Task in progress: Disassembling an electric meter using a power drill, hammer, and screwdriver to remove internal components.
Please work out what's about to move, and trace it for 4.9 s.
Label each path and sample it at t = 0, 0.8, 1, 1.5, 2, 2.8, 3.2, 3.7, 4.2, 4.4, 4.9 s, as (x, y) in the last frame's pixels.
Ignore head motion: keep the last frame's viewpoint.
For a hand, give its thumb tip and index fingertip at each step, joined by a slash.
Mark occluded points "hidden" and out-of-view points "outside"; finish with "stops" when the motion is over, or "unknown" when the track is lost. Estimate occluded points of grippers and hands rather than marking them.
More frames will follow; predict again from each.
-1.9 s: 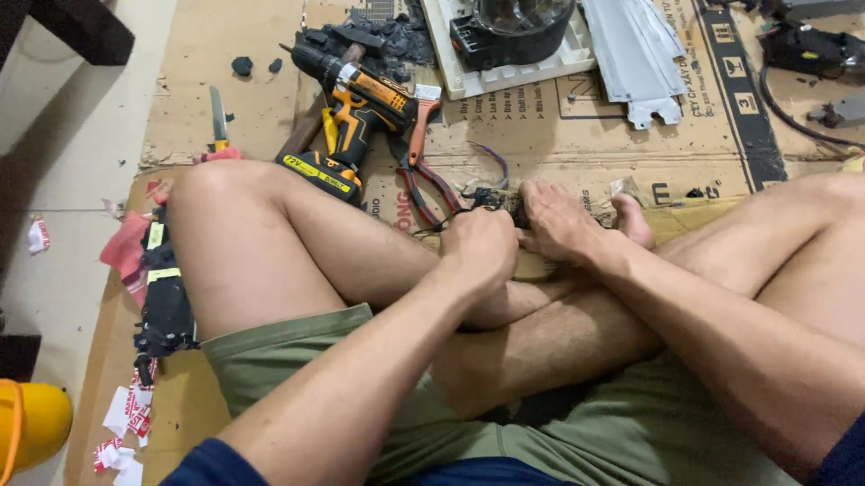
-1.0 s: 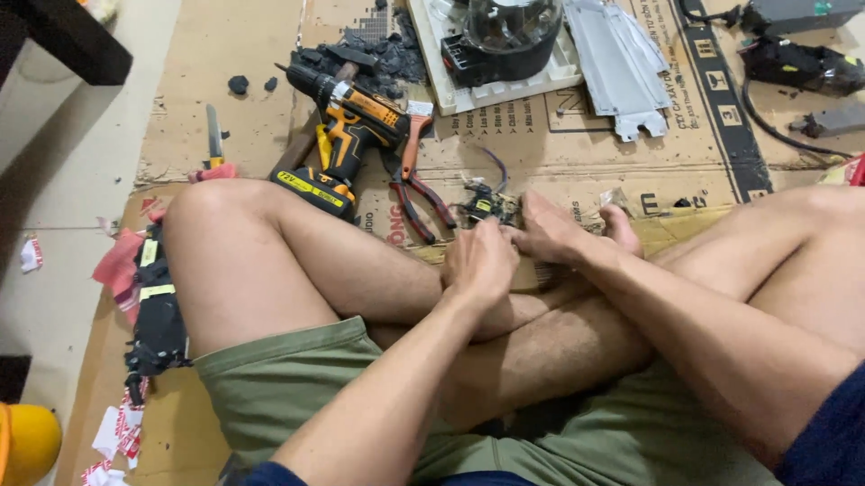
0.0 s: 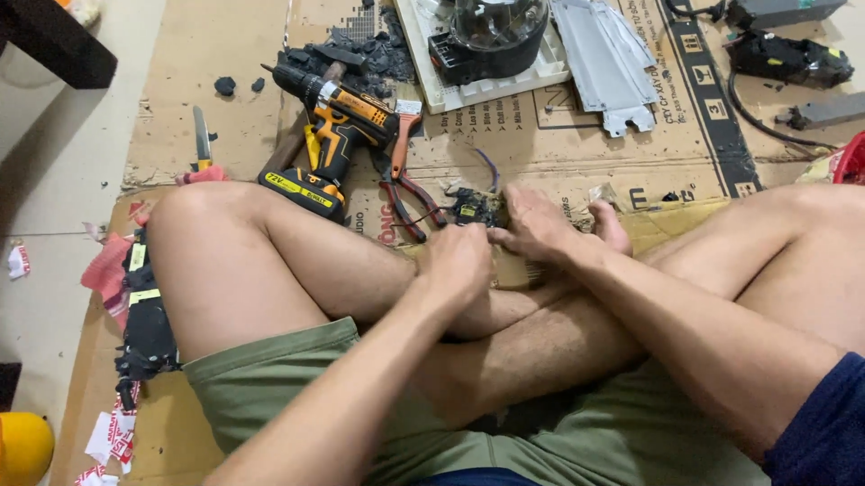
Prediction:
small circuit board with black components: (477, 209) (482, 225) (502, 244) (505, 244) (501, 238) (499, 228) (499, 226) (511, 211) (516, 203) (513, 207) (511, 218)
small metal screwdriver bit: hidden (483, 254) (495, 271) hidden hidden hidden hidden hidden hidden hidden hidden
left hand: (481, 247)/(483, 251) (480, 270)/(481, 257) (487, 287)/(489, 271) (494, 290)/(490, 280) (491, 289)/(494, 284) (484, 261)/(472, 258) (482, 256)/(478, 263) (483, 244)/(481, 237) (498, 209)/(490, 222) (499, 213)/(476, 215) (491, 231)/(497, 236)
right hand: (489, 231)/(505, 202) (496, 255)/(514, 216) (508, 283)/(529, 218) (515, 272)/(525, 230) (513, 268)/(524, 229) (495, 261)/(521, 212) (506, 255)/(524, 211) (505, 232)/(536, 217) (524, 219)/(544, 212) (537, 217)/(543, 221) (551, 211)/(551, 231)

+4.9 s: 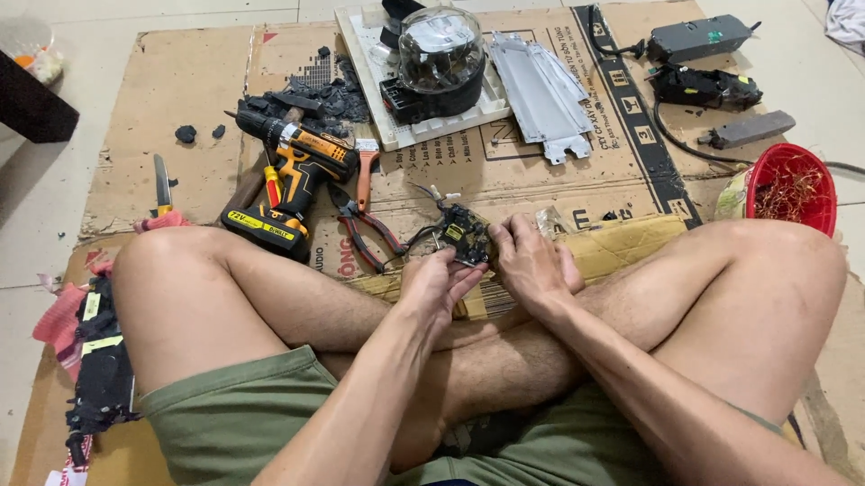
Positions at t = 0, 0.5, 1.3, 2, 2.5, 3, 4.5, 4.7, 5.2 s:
small circuit board with black components: (464, 235) (471, 236) (482, 241) (475, 250) (469, 254) (472, 252) stops
left hand: (447, 248)/(455, 254) (458, 242)/(457, 249) (454, 246)/(453, 244) (453, 287)/(433, 261) (422, 280)/(404, 289) (449, 274)/(446, 272) (459, 269)/(459, 281) (458, 267)/(459, 280) (473, 269)/(466, 272)
right hand: (495, 224)/(500, 244) (489, 225)/(502, 249) (504, 218)/(509, 219) (484, 250)/(485, 233) (474, 267)/(494, 233) (469, 272)/(477, 220) (463, 269)/(476, 222) (464, 269)/(477, 222) (471, 268)/(479, 224)

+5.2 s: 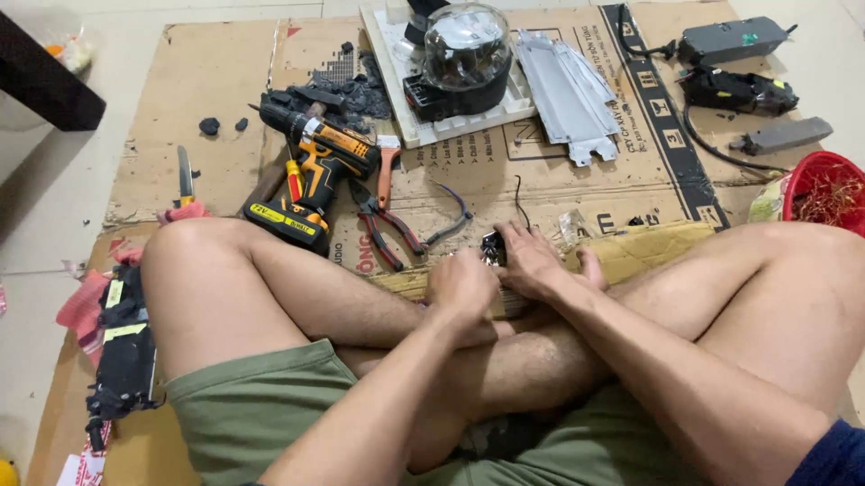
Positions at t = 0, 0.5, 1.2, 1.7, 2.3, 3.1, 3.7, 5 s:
small circuit board with black components: (492, 248) (492, 250) (493, 247) (491, 252) (484, 254) (513, 227) (503, 235) (516, 227)
orange and black cordless drill: (322, 162) (322, 162) (322, 162) (322, 162) (322, 162) (322, 162) (333, 167) (208, 177)
small metal screwdriver bit: hidden hidden hidden hidden (480, 266) (471, 239) stops
left hand: (491, 272)/(483, 274) (465, 271)/(471, 267) (481, 259)/(485, 264) (474, 255)/(484, 253) (481, 281)/(486, 269) (357, 205)/(339, 189) (346, 213)/(312, 203) (305, 172)/(290, 173)
right hand: (488, 270)/(496, 225) (484, 271)/(497, 226) (482, 272)/(500, 223) (481, 264)/(487, 248) (498, 254)/(501, 235) (523, 226)/(534, 222) (516, 234)/(526, 230) (525, 216)/(528, 222)

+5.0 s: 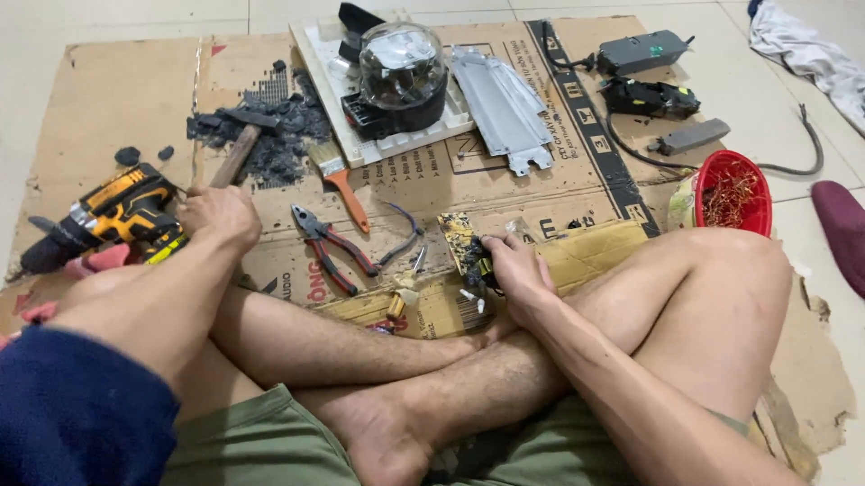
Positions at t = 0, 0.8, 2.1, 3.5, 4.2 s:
small circuit board with black components: (466, 250) (457, 266) (452, 278) (449, 277) (444, 280)
orange and black cordless drill: (122, 216) (102, 237) stops
red and yellow screwdriver: hidden (372, 338) (399, 332) (424, 336) (408, 355)
left hand: (239, 202)/(223, 203) (392, 330)/(383, 313) (412, 330)/(404, 311) (436, 324)/(430, 346) (415, 308)/(427, 335)
right hand: (474, 239)/(477, 243) (478, 248)/(472, 248) (461, 262)/(450, 256) (471, 263)/(458, 259) (471, 261)/(457, 262)

